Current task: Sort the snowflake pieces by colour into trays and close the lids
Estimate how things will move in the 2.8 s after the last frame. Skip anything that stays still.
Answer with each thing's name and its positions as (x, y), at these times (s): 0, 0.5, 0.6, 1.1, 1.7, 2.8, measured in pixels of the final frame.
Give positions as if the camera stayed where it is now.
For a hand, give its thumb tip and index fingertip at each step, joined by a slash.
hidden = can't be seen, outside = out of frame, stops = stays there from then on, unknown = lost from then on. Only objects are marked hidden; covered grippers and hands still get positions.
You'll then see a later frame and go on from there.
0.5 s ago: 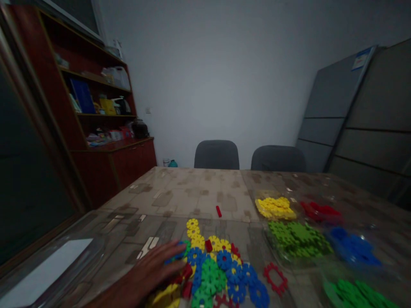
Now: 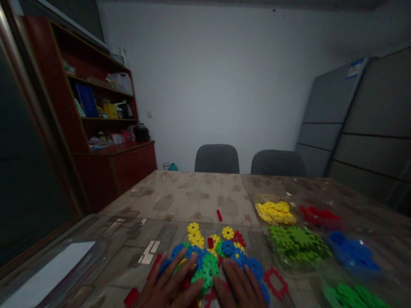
blue snowflake piece: hidden (227, 243) (227, 243) (227, 243) (223, 245) (334, 227)

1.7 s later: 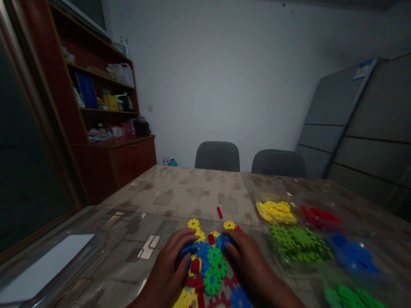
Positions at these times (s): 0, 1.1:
blue snowflake piece: (224, 242) (338, 229)
left hand: (191, 253)/(198, 241) (196, 257)/(201, 257)
right hand: (228, 244)/(222, 236) (333, 224)/(329, 223)

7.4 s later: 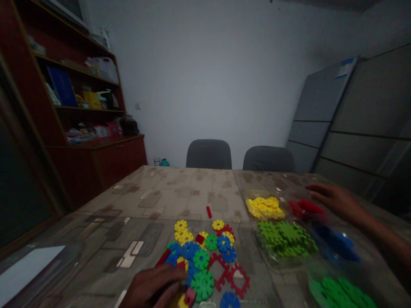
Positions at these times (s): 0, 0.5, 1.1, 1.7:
large green snowflake piece: (202, 285) (202, 285) (208, 288) (208, 299)
left hand: (179, 274)/(186, 273) (169, 268)/(179, 255) (176, 270)/(182, 276) (176, 270)/(182, 276)
right hand: (310, 189)/(303, 191) outside/(205, 297) (215, 299)/(209, 275) (219, 305)/(208, 285)

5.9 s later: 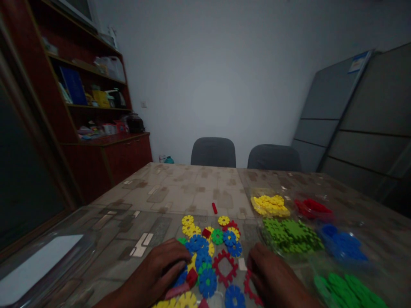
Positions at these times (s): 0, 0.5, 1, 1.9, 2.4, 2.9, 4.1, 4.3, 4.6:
red toothed ring: (252, 287) (228, 266) (269, 235) (320, 197) hidden hidden hidden hidden hidden
red square toothed frame: (225, 267) (222, 266) (221, 272) (320, 197) hidden hidden hidden hidden hidden
small red stick piece: (215, 208) (215, 208) (215, 208) (215, 208) (215, 208) (213, 206) (171, 262) (167, 262) (186, 252)
left hand: (184, 263)/(192, 267) (183, 263)/(191, 269) (185, 263)/(191, 271) (186, 264)/(193, 265) (183, 257)/(191, 261) (178, 246)/(185, 249) (170, 232)/(174, 228) stops
right hand: (255, 274)/(252, 275) (232, 253)/(226, 254) (229, 273)/(219, 272) (315, 195)/(315, 194) (288, 198)/(280, 197) (210, 209)/(213, 203) (182, 267)/(179, 265) (172, 270)/(174, 256) (185, 302)/(188, 285)

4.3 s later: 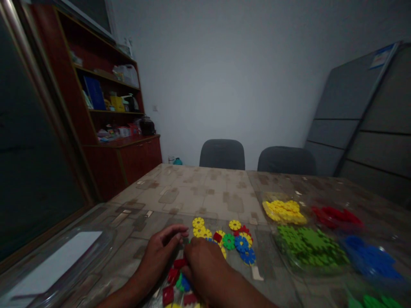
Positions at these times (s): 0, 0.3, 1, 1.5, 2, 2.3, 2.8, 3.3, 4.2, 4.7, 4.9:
small red stick piece: (180, 264) (198, 256) (241, 237) (271, 223) (334, 208) hidden hidden hidden hidden hidden hidden
bunch of blue snowflake pieces: (241, 245) (241, 245) (241, 245) (241, 245) (241, 245) (241, 245) (242, 245) (242, 251) (230, 293) (219, 268) (218, 268)
left hand: (182, 234)/(186, 231) (184, 235)/(187, 232) (184, 236)/(188, 234) (185, 237)/(188, 235) (184, 236)/(187, 234) (184, 237)/(188, 235) (187, 240)/(193, 238) (187, 240)/(194, 242) stops
right hand: (185, 273)/(186, 258) (198, 307)/(200, 290) (191, 293)/(191, 286) (275, 230)/(275, 234) (332, 210)/(338, 212) (334, 205)/(332, 207) (258, 271)/(242, 250) (251, 254)/(240, 248) outside/(229, 291) (224, 283)/(216, 260) (227, 286)/(216, 263)

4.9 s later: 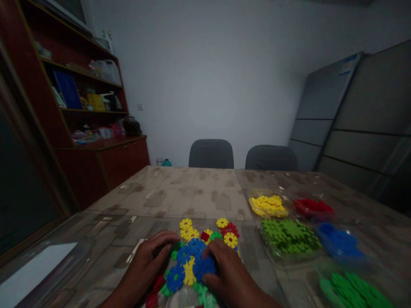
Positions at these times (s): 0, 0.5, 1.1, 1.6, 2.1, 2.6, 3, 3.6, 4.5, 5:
bunch of blue snowflake pieces: (205, 267) (235, 253) (334, 234) hidden hidden hidden hidden hidden hidden hidden
small yellow snowflake pieces: (222, 222) (222, 222) (222, 222) (222, 222) (221, 220) (228, 234) (227, 238) (225, 245) (216, 241) (208, 243)
small yellow snowflake pieces: (186, 224) (186, 224) (186, 224) (186, 224) (186, 224) (187, 224) (191, 232) (186, 234) (184, 233) (197, 244)
left hand: (174, 243)/(181, 244) (173, 244)/(181, 245) (174, 245)/(179, 245) (175, 245)/(180, 230) (174, 244)/(181, 233) (176, 239)/(185, 223) (184, 236)/(193, 224) (182, 239)/(192, 231) (184, 237)/(184, 238) (201, 253)/(195, 247)
right hand: (213, 284)/(203, 262) (240, 262)/(230, 258) (337, 222)/(333, 224) (260, 258)/(244, 247) (220, 237)/(216, 222) (230, 232)/(226, 236) unknown

